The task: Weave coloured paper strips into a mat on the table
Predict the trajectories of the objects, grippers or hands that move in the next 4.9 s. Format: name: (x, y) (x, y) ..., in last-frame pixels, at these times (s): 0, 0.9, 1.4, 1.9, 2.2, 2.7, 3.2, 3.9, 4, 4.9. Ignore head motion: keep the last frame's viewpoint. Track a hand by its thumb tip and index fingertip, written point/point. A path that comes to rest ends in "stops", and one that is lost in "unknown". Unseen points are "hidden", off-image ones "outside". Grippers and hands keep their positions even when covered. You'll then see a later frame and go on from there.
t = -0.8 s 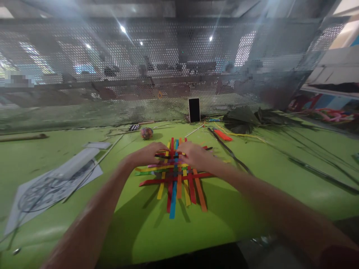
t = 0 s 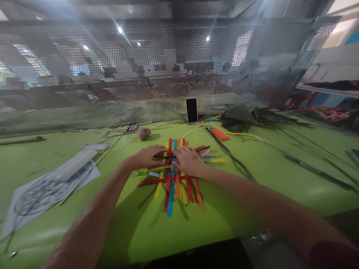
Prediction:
yellow paper strip: (241, 134) (241, 134) (241, 134) (241, 134) (241, 134) (241, 134) (229, 133) (226, 133) (226, 134) (244, 133)
left hand: (166, 163)/(168, 151) (166, 162)/(168, 151) (169, 161)/(167, 151) (169, 160)/(168, 151) (168, 159)/(168, 151) (166, 147)/(168, 146) (173, 155)/(176, 155) (181, 175)/(188, 174) (181, 174)/(188, 174) (176, 160)/(182, 163)
right hand: (173, 161)/(174, 153) (173, 160)/(174, 154) (173, 161)/(174, 155) (173, 160)/(174, 155) (173, 160)/(173, 154) (213, 131)/(210, 131) (230, 135)/(228, 134) (225, 138)/(224, 136) (228, 136)/(227, 134) (254, 135)/(250, 133)

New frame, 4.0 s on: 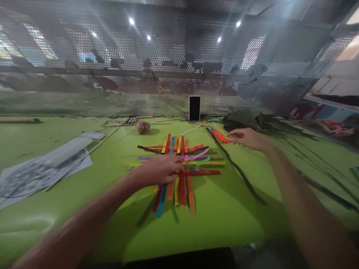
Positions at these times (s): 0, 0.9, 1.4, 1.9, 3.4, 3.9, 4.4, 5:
yellow paper strip: (228, 136) (247, 137) (232, 136) (231, 133) (231, 132) (238, 130) stops
left hand: (175, 173)/(182, 174) (172, 158)/(178, 161) (167, 153)/(172, 156) (161, 147)/(165, 150) (130, 138)/(142, 136) (130, 139)/(139, 140) (131, 138)/(141, 140) (134, 140)/(143, 141)
right hand: (229, 138)/(227, 137) (256, 141)/(252, 138) (240, 140)/(236, 139) (238, 137)/(234, 133) (240, 134)/(235, 135) (245, 136)/(238, 131) (244, 135)/(239, 133) (243, 132)/(240, 131)

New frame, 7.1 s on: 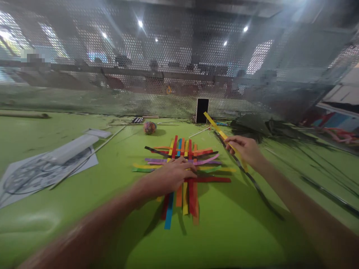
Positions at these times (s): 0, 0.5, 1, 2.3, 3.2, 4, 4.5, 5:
yellow paper strip: (226, 140) (226, 140) (225, 140) (222, 141) hidden (222, 143) (223, 145) (217, 149)
woven mat of coloured paper strips: (181, 167) (181, 167) (181, 167) (173, 167) stops
left hand: (183, 174)/(197, 179) (180, 174)/(196, 180) (185, 176)/(197, 181) (183, 174)/(188, 176) (180, 166)/(187, 166) (179, 159)/(186, 155) (178, 160)/(184, 156) (179, 163)/(187, 164)

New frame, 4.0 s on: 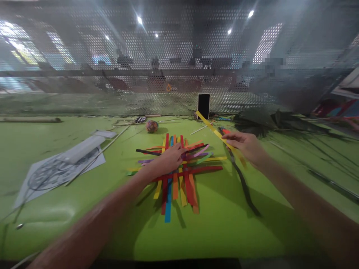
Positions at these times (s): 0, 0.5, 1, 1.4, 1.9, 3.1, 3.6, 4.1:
yellow paper strip: (223, 138) (224, 140) (218, 145) (219, 146) (218, 151) (210, 161) (232, 140) (250, 142)
left hand: (181, 156)/(188, 151) (180, 156)/(186, 152) (180, 159)/(189, 160) (178, 174)/(195, 180) (179, 174)/(196, 181) (159, 146)/(163, 148) (175, 168)/(183, 171) (173, 164)/(179, 167)
right hand: (222, 140)/(221, 138) (222, 140)/(221, 139) (218, 146)/(217, 145) (217, 147)/(218, 145) (214, 149)/(215, 149) (210, 168)/(209, 170) (230, 147)/(232, 143) (247, 138)/(246, 138)

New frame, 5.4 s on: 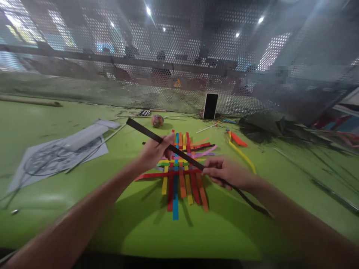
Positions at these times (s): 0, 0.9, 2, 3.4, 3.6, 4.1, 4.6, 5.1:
long black paper strip: (199, 166) (210, 144) (214, 153) (232, 171) (250, 164) (243, 169) (253, 218) (283, 214)
left hand: (180, 134)/(171, 153) (154, 110)/(142, 130) (158, 117)/(151, 132) (216, 126)/(200, 143) (214, 146)/(201, 155) (194, 165)/(193, 167) (193, 168)/(195, 169) (194, 172)/(198, 173)
right hand: (200, 171)/(204, 175) (229, 153)/(234, 155) (246, 165)/(246, 169) (223, 162)/(223, 166) (240, 149)/(242, 154) (232, 159)/(230, 155) (255, 219)/(251, 216) (292, 226)/(285, 226)

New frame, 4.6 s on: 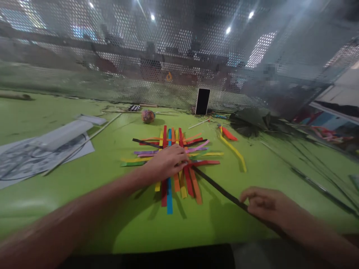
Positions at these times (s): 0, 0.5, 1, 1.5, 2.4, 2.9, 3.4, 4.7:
long black paper strip: (241, 205) (267, 200) (249, 146) (240, 148) (240, 170) (242, 172) (232, 192) (229, 202)
left hand: (186, 163)/(188, 164) (187, 166)/(191, 167) (183, 165)/(194, 168) (184, 167)/(193, 169) (185, 168)/(193, 170) (184, 168)/(192, 170) (186, 168)/(192, 170) (185, 168)/(183, 170)
right hand: (243, 206)/(239, 204) (275, 209)/(269, 210) (255, 147)/(263, 146) (238, 151)/(239, 146) (238, 168)/(240, 165) (236, 169)/(237, 169) (231, 194)/(227, 193) (237, 211)/(219, 206)

